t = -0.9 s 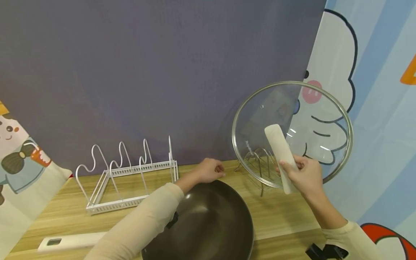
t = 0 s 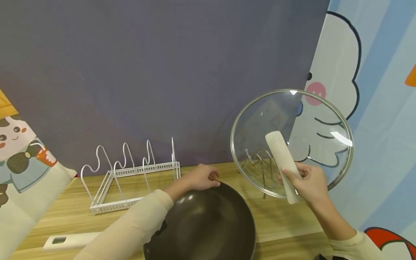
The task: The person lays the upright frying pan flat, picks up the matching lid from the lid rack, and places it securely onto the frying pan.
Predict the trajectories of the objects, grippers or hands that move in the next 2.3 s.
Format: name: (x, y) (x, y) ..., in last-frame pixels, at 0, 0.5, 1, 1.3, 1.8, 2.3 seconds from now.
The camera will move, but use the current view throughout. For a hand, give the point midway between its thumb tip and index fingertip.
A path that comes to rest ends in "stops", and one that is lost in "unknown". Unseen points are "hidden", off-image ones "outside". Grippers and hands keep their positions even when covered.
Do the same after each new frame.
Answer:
glass pan lid with white handle: (292, 144) (289, 148) (286, 150) (286, 152) (283, 155) (282, 155)
left hand: (222, 182) (216, 185) (211, 189) (208, 191) (202, 196) (197, 201)
right hand: (286, 168) (285, 171) (283, 173) (283, 174) (281, 178) (281, 178)

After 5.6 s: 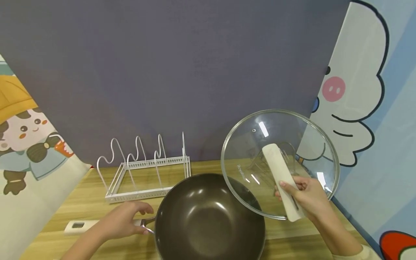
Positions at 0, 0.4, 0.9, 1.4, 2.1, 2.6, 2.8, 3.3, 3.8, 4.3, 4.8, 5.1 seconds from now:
glass pan lid with white handle: hidden (278, 164) (270, 167) (264, 168) (262, 171) (263, 169) (262, 168) (263, 168) (263, 168) (264, 167) (265, 172) (265, 176)

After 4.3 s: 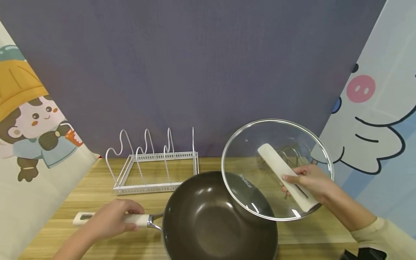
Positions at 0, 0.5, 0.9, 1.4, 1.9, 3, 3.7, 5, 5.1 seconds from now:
glass pan lid with white handle: (278, 170) (279, 175) (278, 179) (278, 181) (276, 184) (275, 186) (273, 188) (265, 193) (265, 193)
right hand: (284, 180) (285, 186) (285, 189) (286, 191) (284, 193) (284, 194) (282, 196) (274, 200) (274, 199)

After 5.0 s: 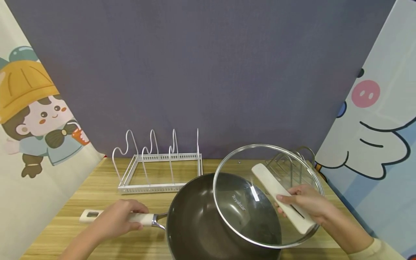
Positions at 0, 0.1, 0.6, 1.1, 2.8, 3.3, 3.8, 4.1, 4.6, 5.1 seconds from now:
glass pan lid with white handle: (269, 196) (268, 196) (266, 193) (265, 190) (258, 198) (256, 200) (255, 203) (255, 204) (253, 206) (251, 208)
right hand: (278, 202) (277, 202) (275, 200) (273, 198) (268, 204) (268, 206) (267, 208) (266, 209) (265, 211) (265, 213)

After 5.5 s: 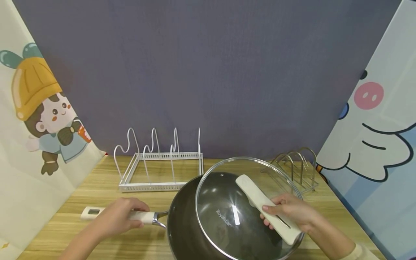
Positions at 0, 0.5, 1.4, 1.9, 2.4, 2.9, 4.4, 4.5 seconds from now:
glass pan lid with white handle: (250, 210) (247, 212) (245, 214) (244, 214) (241, 215) (239, 217) (233, 220) (232, 220)
right hand: (264, 215) (262, 216) (261, 219) (259, 219) (258, 221) (256, 223) (251, 225) (250, 225)

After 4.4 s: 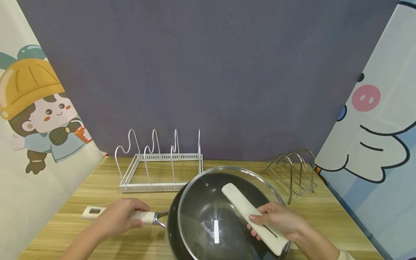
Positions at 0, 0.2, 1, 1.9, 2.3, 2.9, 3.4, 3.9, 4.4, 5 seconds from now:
glass pan lid with white handle: (233, 220) (232, 220) (229, 221) (226, 222) (224, 223) (222, 224) stops
right hand: (251, 225) (249, 225) (246, 226) (244, 229) (244, 230) (243, 231) (242, 228) stops

